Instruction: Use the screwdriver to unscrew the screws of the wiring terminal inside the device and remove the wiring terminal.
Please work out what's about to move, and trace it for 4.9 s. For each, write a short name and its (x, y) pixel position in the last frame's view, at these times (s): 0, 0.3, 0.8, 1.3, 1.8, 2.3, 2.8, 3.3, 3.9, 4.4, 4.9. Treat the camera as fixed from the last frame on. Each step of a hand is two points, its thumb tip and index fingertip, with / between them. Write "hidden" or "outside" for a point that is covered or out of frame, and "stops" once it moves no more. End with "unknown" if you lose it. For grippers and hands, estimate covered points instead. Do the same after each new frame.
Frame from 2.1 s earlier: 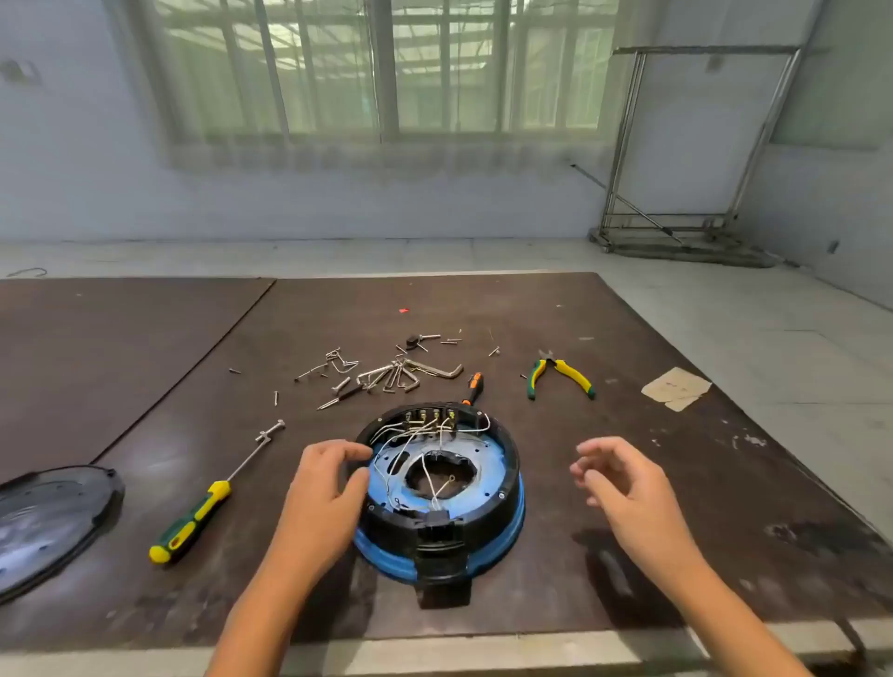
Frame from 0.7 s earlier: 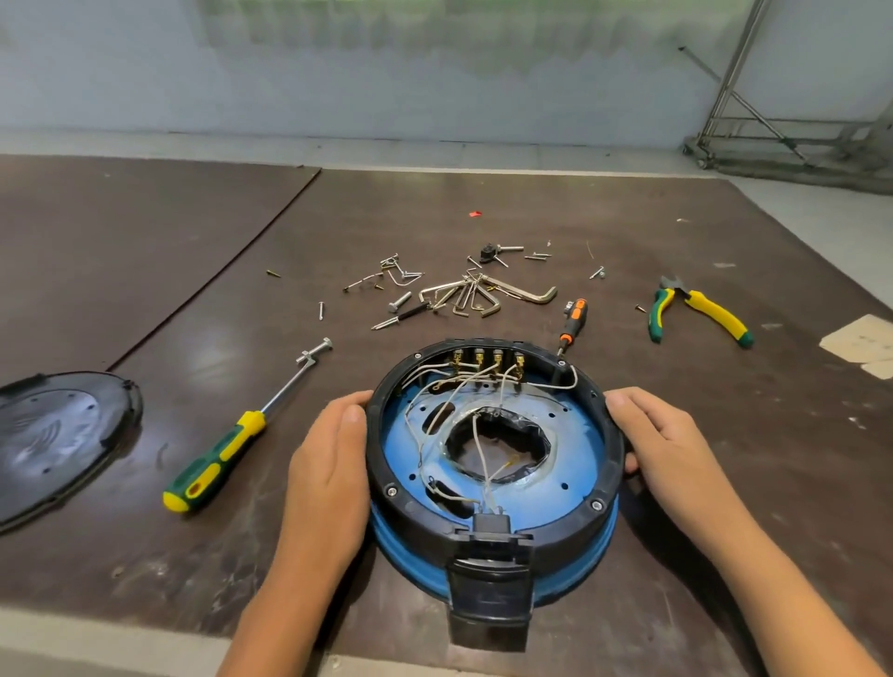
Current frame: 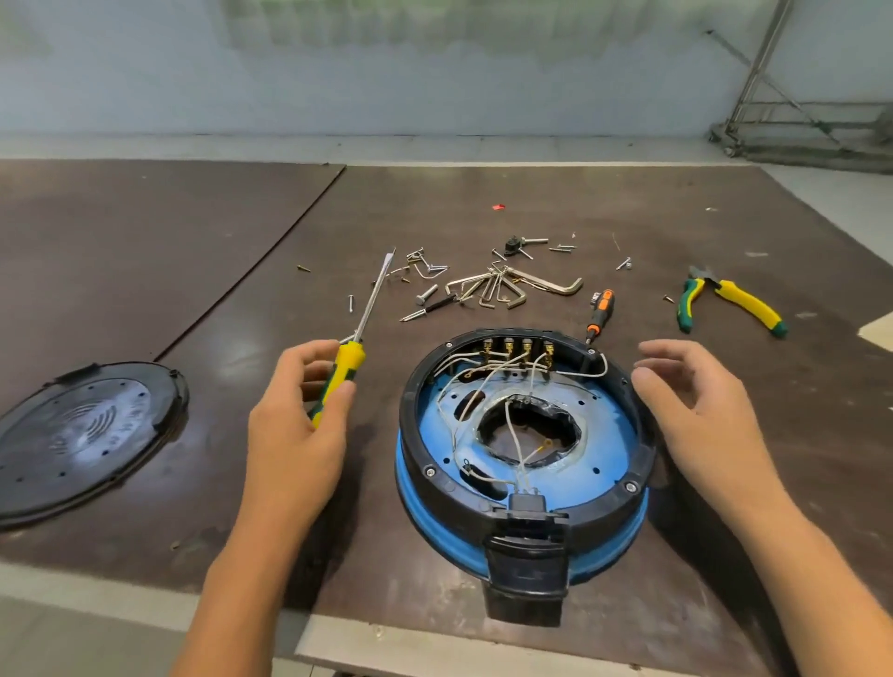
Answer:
green and yellow screwdriver: (347, 363) (524, 366) (634, 392) (753, 370) (737, 330) (736, 362) (781, 382) (772, 361) (763, 365) (759, 343) (740, 305)
round blue and black appliance base: (525, 458) (525, 458) (536, 457) (529, 486) (521, 482) (546, 537) (550, 524) stops
left hand: (347, 382)/(348, 350) (518, 386)/(508, 343) (523, 398)/(515, 348) (535, 428)/(503, 370) (520, 390)/(527, 359) (553, 442)/(532, 394) (575, 425)/(574, 407) (565, 418)/(566, 411) (572, 419)/(565, 411) (559, 408)/(560, 410) (551, 407)/(560, 409)
right hand: (640, 367)/(637, 348) (577, 399)/(573, 308) (582, 385)/(589, 363) (684, 345)/(656, 343) (643, 333)/(654, 343) (632, 373)/(629, 382) (672, 386)/(657, 392) (658, 373)/(642, 382) (622, 381)/(643, 387) (620, 362)/(618, 373) (623, 347)/(622, 356)

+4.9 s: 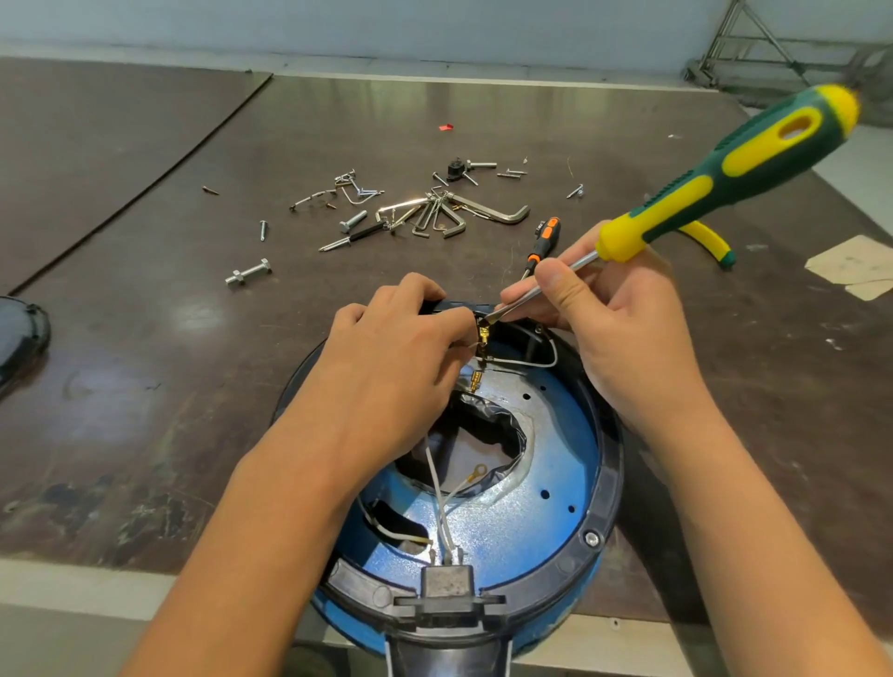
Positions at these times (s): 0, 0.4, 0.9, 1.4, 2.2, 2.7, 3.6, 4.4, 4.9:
green and yellow screwdriver: (673, 207) (665, 204) (676, 212) (664, 201) (658, 199) (629, 186) (661, 210) (651, 216) (646, 221)
left hand: (461, 338)/(473, 341) (460, 339)/(475, 339) (460, 339)/(475, 339) (458, 340)/(473, 340) (457, 341)/(471, 343) (448, 289)/(459, 300) (464, 362)/(470, 360) (494, 324)/(501, 323) (393, 272)/(405, 232)
right hand: (543, 266)/(542, 278) (549, 263)/(543, 271) (541, 269)/(552, 279) (546, 264)/(551, 271) (546, 260)/(557, 267) (580, 252)/(583, 261) (559, 260)/(554, 270) (553, 269)/(546, 276) (547, 273)/(540, 280)

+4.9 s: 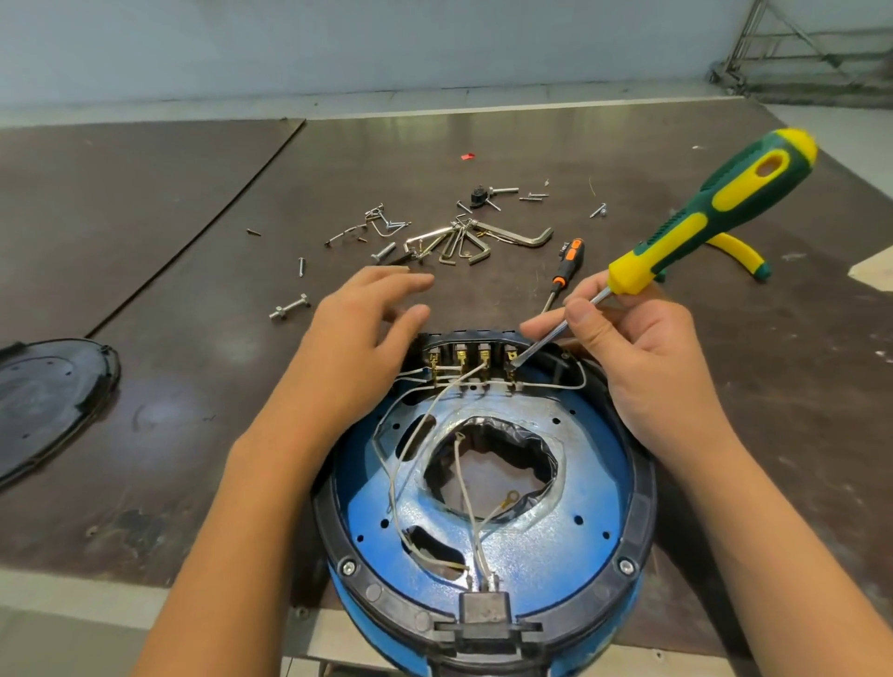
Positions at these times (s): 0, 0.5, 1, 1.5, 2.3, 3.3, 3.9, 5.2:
green and yellow screwdriver: (666, 248) (684, 306) (680, 297) (661, 259) (663, 267) (638, 228) (634, 224) (628, 253)
left hand: (422, 306)/(433, 267) (462, 330)/(470, 321) (490, 365)/(487, 367) (490, 366)/(487, 370) (485, 366)/(482, 368) (489, 367)/(487, 371) (485, 367)/(485, 371) (481, 367)/(481, 368)
right hand: (570, 301)/(563, 308) (560, 313)/(551, 310) (549, 322)/(551, 324) (538, 299)/(547, 316) (558, 294)/(555, 318) (530, 280)/(556, 288) (531, 277)/(554, 285) (535, 288)/(555, 307)

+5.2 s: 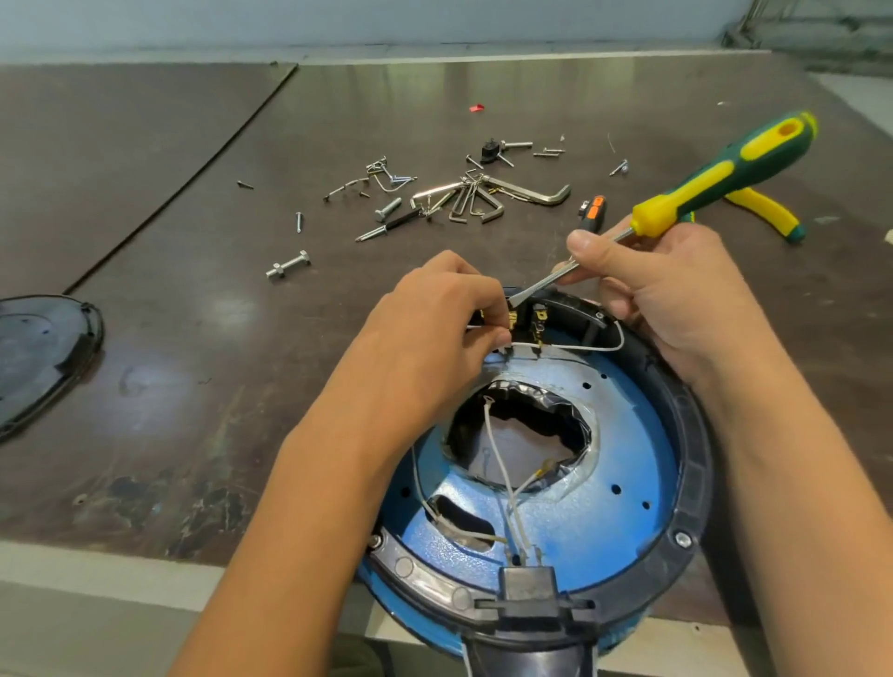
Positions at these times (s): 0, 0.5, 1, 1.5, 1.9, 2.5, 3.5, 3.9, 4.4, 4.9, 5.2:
green and yellow screwdriver: (681, 200) (697, 173) (698, 186) (688, 209) (697, 209) (705, 185) (709, 187) (721, 214) (714, 238) (765, 267) (796, 276)
round blue and black appliance base: (527, 458) (526, 457) (526, 458) (526, 458) (526, 458) (526, 458) (526, 458) (526, 458) (525, 480) (525, 478) (538, 477)
left hand: (508, 327)/(508, 329) (511, 325)/(511, 329) (511, 325)/(511, 329) (514, 323)/(516, 330) (511, 309)/(508, 319) (392, 183)/(412, 146) (491, 331)/(487, 319) (483, 323)/(483, 327) (455, 333)/(469, 337) (486, 333)/(496, 337) (498, 333)/(509, 335)
right hand: (569, 241)/(592, 261) (575, 228)/(597, 252) (573, 234)/(598, 260) (581, 242)/(602, 266) (586, 236)/(598, 264) (628, 191)/(610, 221) (631, 196)/(624, 210) (616, 233)/(607, 230) (606, 257)/(587, 266) (647, 272)/(622, 276) (662, 277)/(647, 286)

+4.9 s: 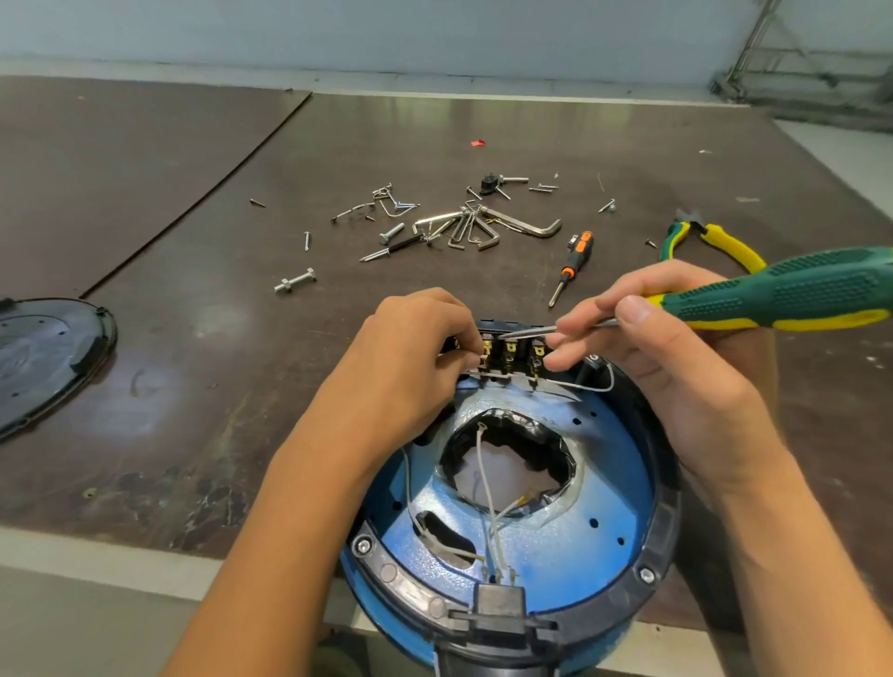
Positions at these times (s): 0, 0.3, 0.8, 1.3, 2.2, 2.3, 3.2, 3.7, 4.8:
green and yellow screwdriver: (712, 307) (736, 316) (724, 318) (708, 310) (687, 223) (687, 225) (685, 225) (654, 196) (669, 227)
right hand: (617, 306)/(595, 308) (629, 311)/(616, 318) (626, 311)/(614, 317) (612, 306)/(605, 314) (587, 236)/(598, 259) (594, 233)/(609, 254) (596, 233)/(598, 248) (576, 212)/(583, 238) (592, 260)/(604, 243)

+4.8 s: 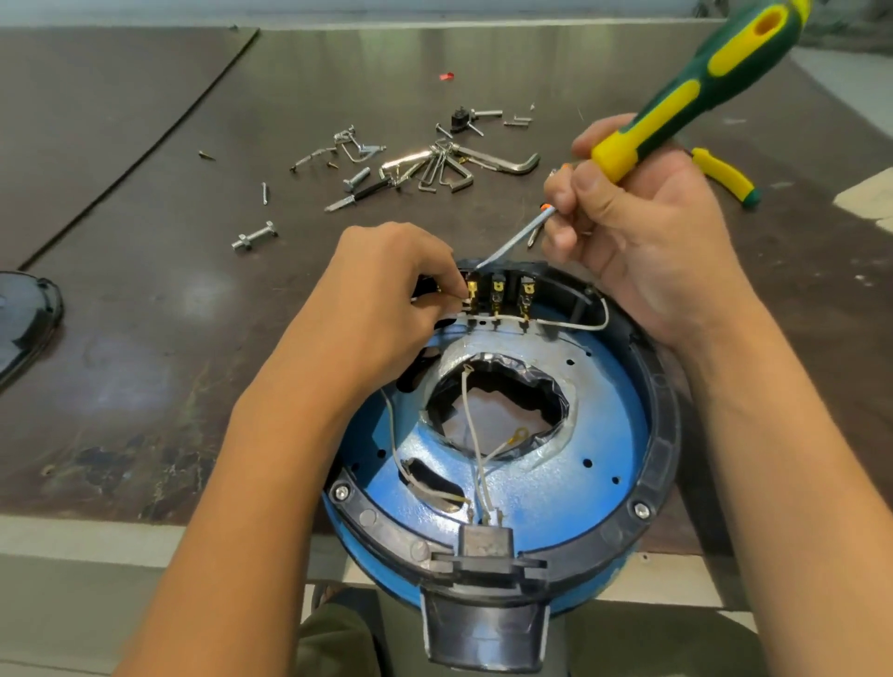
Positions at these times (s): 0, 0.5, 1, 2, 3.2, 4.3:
green and yellow screwdriver: (649, 128) (641, 126) (670, 130) (659, 137) (666, 137) (655, 148)
right hand: (565, 176)/(577, 155) (550, 180)/(565, 159) (573, 172)/(591, 148) (569, 180)/(587, 156) (572, 176)/(591, 158) (574, 174)/(597, 167)

